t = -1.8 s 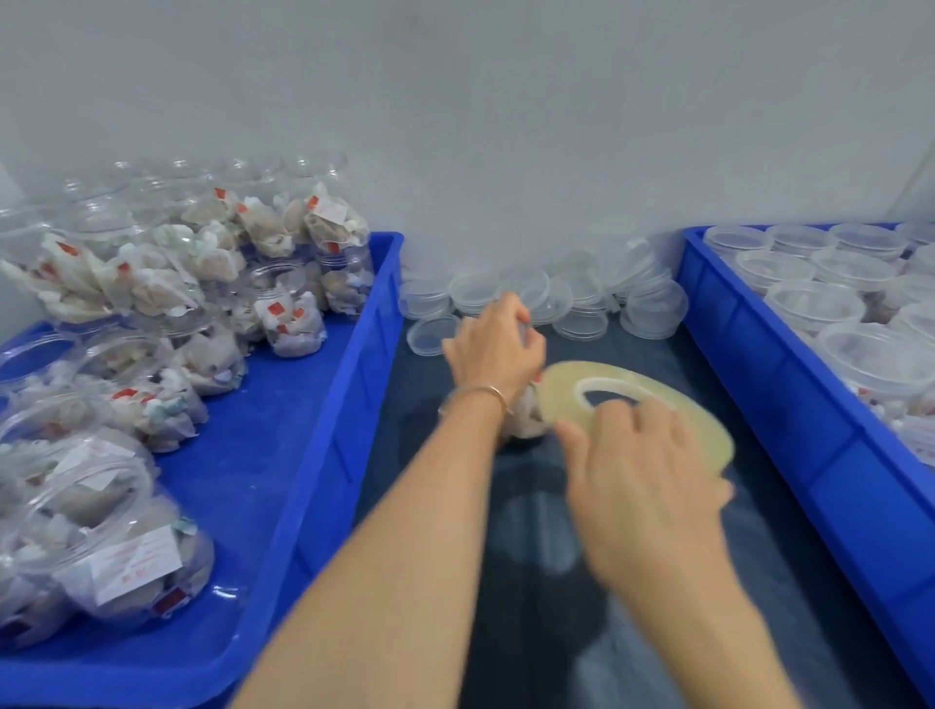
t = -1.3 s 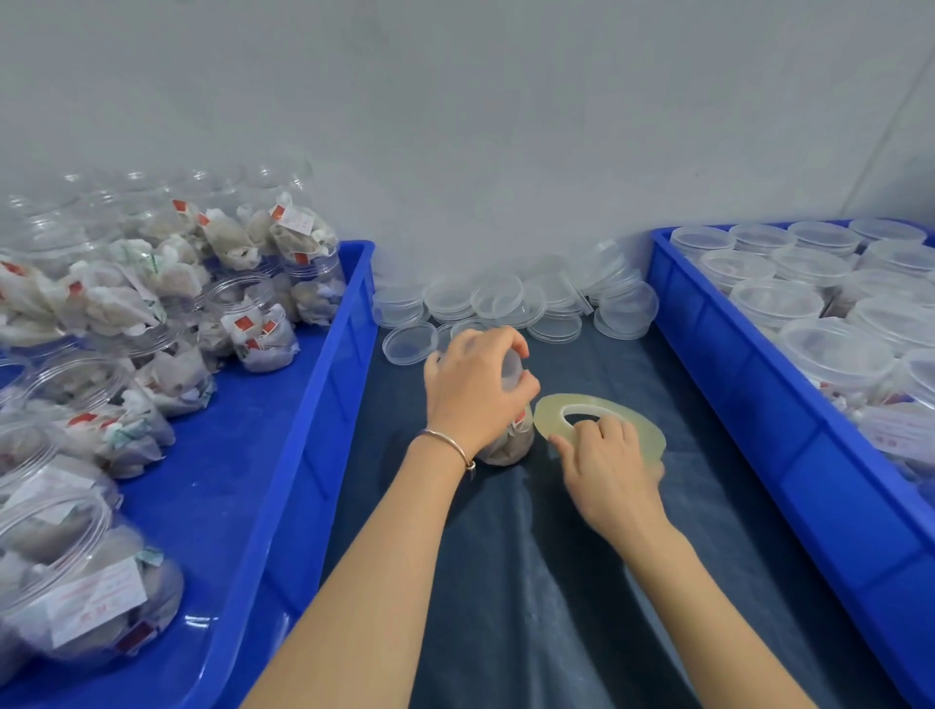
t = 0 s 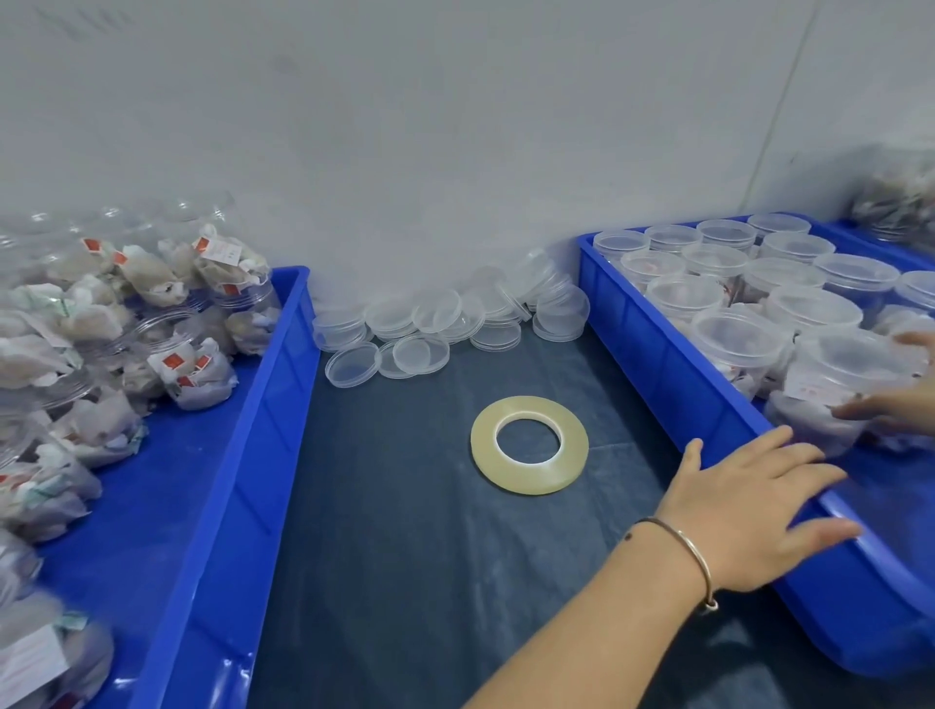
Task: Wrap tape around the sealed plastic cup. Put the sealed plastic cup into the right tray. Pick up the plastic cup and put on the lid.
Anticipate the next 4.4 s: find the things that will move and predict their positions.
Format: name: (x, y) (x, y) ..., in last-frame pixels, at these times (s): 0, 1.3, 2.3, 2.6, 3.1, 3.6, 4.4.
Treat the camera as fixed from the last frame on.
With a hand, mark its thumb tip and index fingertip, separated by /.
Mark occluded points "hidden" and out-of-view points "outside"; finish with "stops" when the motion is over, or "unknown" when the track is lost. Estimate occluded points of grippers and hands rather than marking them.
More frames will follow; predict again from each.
clear plastic cup of sachets: (836, 387) (741, 349) stops
clear plastic cup of sachets: (222, 251) (222, 251) (227, 256) (229, 260) (396, 395) (439, 437) (448, 452)
round translucent plastic lid: (352, 365) (352, 365) (352, 365) (352, 365) (352, 365) (352, 365) (401, 356)
right hand: (824, 413)/(884, 341) (345, 418)/(329, 372) (201, 450)/(223, 364) (200, 442)/(217, 365) (385, 457)/(452, 391) (408, 484)/(444, 403) (420, 502)/(457, 406)

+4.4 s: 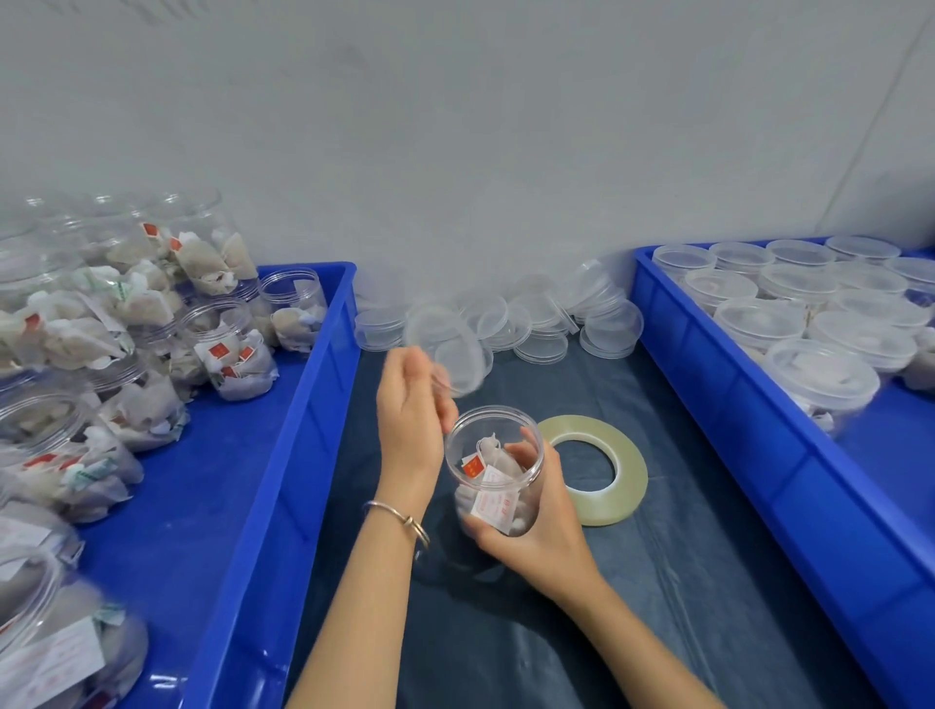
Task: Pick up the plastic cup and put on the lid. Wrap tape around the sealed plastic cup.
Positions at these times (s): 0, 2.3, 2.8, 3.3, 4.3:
yellowish tape roll: (587, 468) (587, 468) (587, 468) (587, 468) (629, 491)
clear plastic cup of sachets: (495, 472) (535, 496) (533, 506) (530, 493) (494, 478)
round translucent plastic lid: (454, 367) (534, 453) (530, 466) (528, 457) (496, 435)
right hand: (465, 524)/(511, 426) (495, 487)/(478, 422) (491, 508)/(462, 454) (575, 417)/(570, 389) (651, 468)/(644, 520)

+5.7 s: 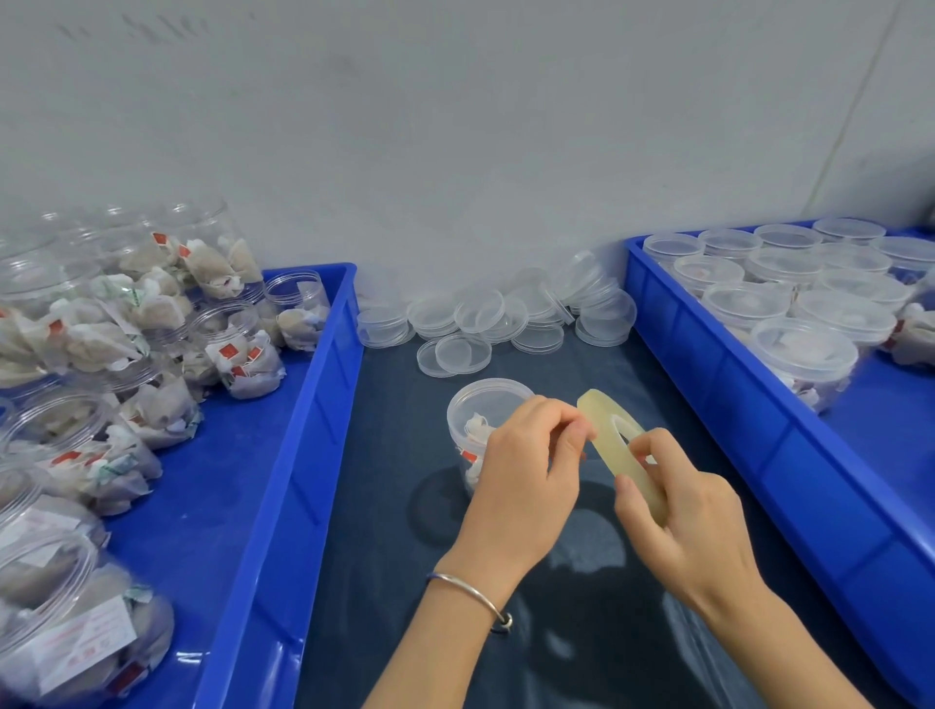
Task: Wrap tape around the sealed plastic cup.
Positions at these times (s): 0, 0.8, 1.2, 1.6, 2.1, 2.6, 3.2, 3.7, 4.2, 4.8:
yellowish tape roll: (622, 450) (617, 421) (604, 410) (599, 418) (595, 431) (598, 434) (601, 435) (592, 437) (624, 363) (535, 356)
left hand: (589, 421)/(593, 438) (480, 475)/(480, 489) (476, 469)/(476, 481) (471, 458)/(472, 469) (467, 449)/(468, 459) (471, 443)/(468, 451) (479, 445)/(472, 404) (530, 461)/(503, 413) (523, 461)/(500, 413) (513, 467)/(485, 399)
right hand: (620, 482)/(626, 472) (561, 456)/(536, 402) (545, 440)/(531, 398) (542, 438)/(529, 403) (535, 433)/(531, 407) (537, 432)/(532, 406) (533, 438)/(529, 414) (584, 462)/(601, 442) (596, 388)/(644, 395) (517, 381)/(552, 386)

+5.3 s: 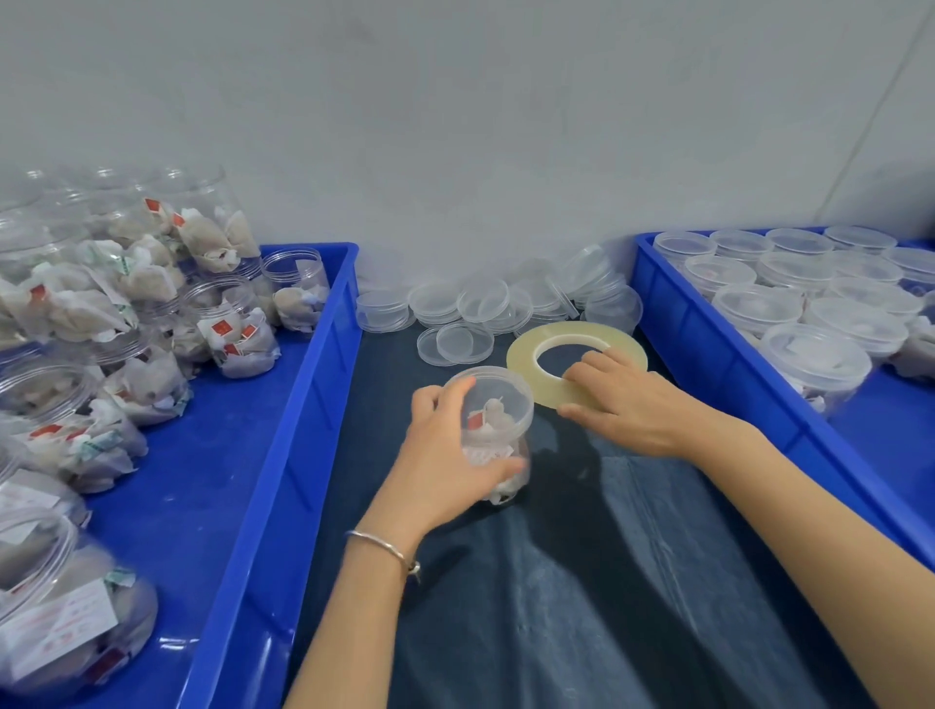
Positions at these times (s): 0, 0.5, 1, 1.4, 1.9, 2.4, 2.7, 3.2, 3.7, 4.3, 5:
yellowish tape roll: (576, 364) (603, 367) (605, 352) (553, 348) (563, 367) (583, 365) (580, 382) (568, 378) (561, 373) (567, 374) (611, 378)
clear plastic cup of sachets: (491, 436) (497, 445) (505, 454) (498, 461) (486, 455) (492, 457) (493, 456) (491, 459) (493, 457) (494, 462) (497, 441)
round translucent plastic lid: (488, 403) (493, 407) (504, 418) (498, 420) (486, 409) (492, 412) (495, 412) (495, 415) (486, 406) hidden hidden
left hand: (528, 458)/(484, 371) (535, 435)/(483, 367) (533, 462)/(500, 374) (509, 474)/(513, 378) (546, 451)/(531, 401) (536, 453)/(549, 390) (539, 463)/(537, 387) (514, 467)/(538, 411) (543, 405)/(535, 374) (543, 405)/(531, 376) (537, 386)/(527, 365)
right hand: (557, 402)/(568, 393) (585, 410)/(621, 397) (588, 376)/(616, 377) (533, 379)/(552, 369) (544, 394)/(566, 395) (565, 406)/(587, 393) (578, 405)/(600, 407) (542, 405)/(571, 410) (541, 399)/(571, 406) (543, 401)/(572, 406) (555, 382)/(583, 385)

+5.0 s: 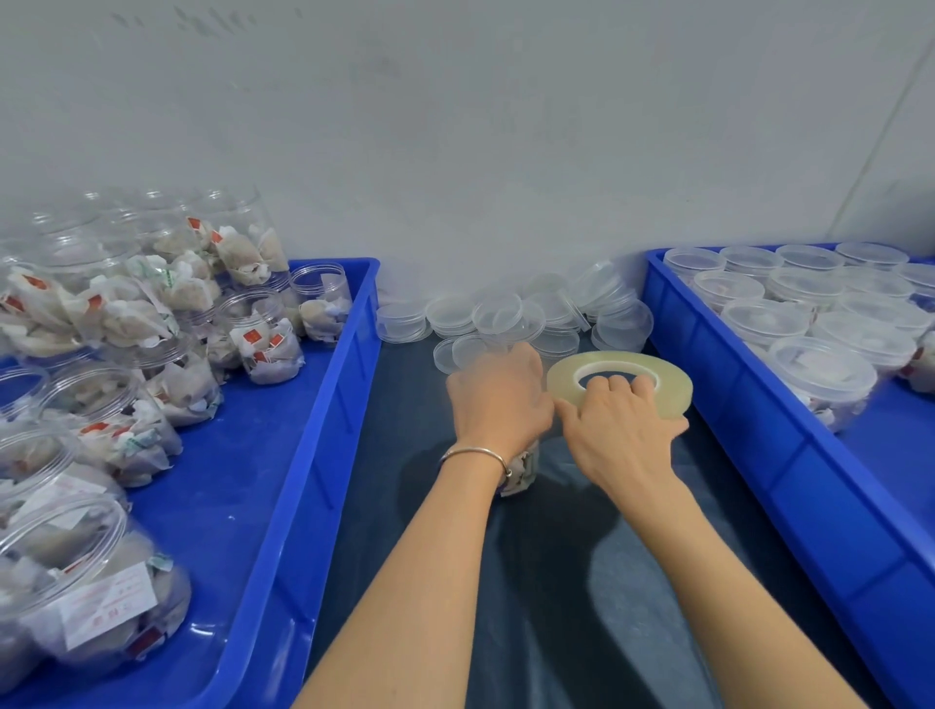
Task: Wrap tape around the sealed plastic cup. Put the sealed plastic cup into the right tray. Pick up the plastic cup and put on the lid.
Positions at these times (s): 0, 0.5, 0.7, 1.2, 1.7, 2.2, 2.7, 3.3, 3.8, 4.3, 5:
yellowish tape roll: (618, 386) (605, 424) (590, 437) stops
clear plastic cup of sachets: (508, 443) (496, 426) (497, 430) (718, 349) outside (908, 416) (892, 417) stops
clear plastic cup of sachets: (263, 338) (263, 338) (263, 338) (263, 338) (263, 338) (263, 338) (263, 338) (263, 311) (287, 351) (458, 367) (526, 467)
round translucent plastic lid: hidden (485, 374) (489, 387) (707, 334) outside (930, 385) (922, 384) stops
left hand: (547, 393)/(537, 373) (525, 377)/(515, 368) (533, 397)/(518, 358) (735, 381)/(739, 291) unknown
right hand: (564, 390)/(591, 394) (561, 422)/(583, 438) (542, 452)/(571, 441) (664, 391)/(705, 316) (868, 400)/outside (902, 447)/(914, 438) (626, 349)/(615, 302) (299, 433)/(313, 376) (300, 433)/(313, 379) (419, 424)/(487, 358) (496, 531)/(533, 446)

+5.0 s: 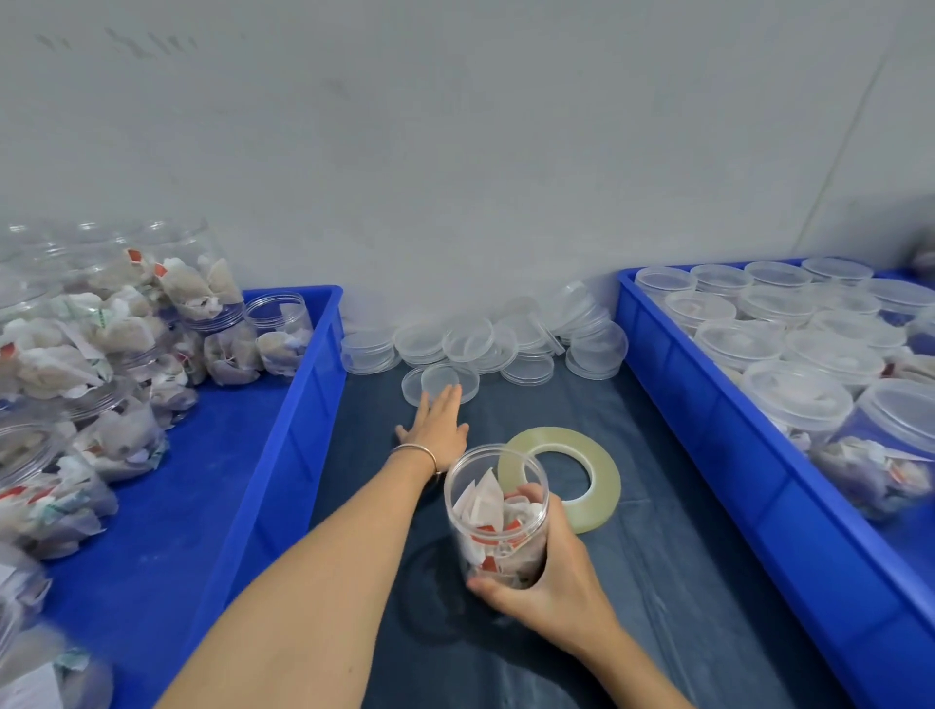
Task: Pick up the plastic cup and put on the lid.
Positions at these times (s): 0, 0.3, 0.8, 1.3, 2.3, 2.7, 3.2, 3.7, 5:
clear plastic cup of sachets: (498, 517) (499, 516) (498, 529) (504, 529) (496, 533) (491, 525) (498, 532) (492, 557) (490, 559)
round translucent plastic lid: (450, 382) (441, 400) (473, 436) (505, 473) (495, 484) (485, 482) (486, 489) (483, 517) (481, 519)
left hand: (463, 423)/(455, 383) (437, 422)/(446, 414) (427, 430)/(444, 381) (449, 448)/(493, 432) (475, 496)/(446, 430) (536, 547)/(500, 485) (531, 533)/(516, 479) (514, 594)/(499, 497) (514, 587)/(488, 529)
right hand: (468, 592)/(506, 493) (468, 588)/(505, 489) (507, 548)/(556, 451) (479, 490)/(485, 424) (459, 518)/(482, 470) (438, 506)/(454, 449) (445, 515)/(448, 460) (457, 552)/(409, 511) (445, 550)/(424, 484)

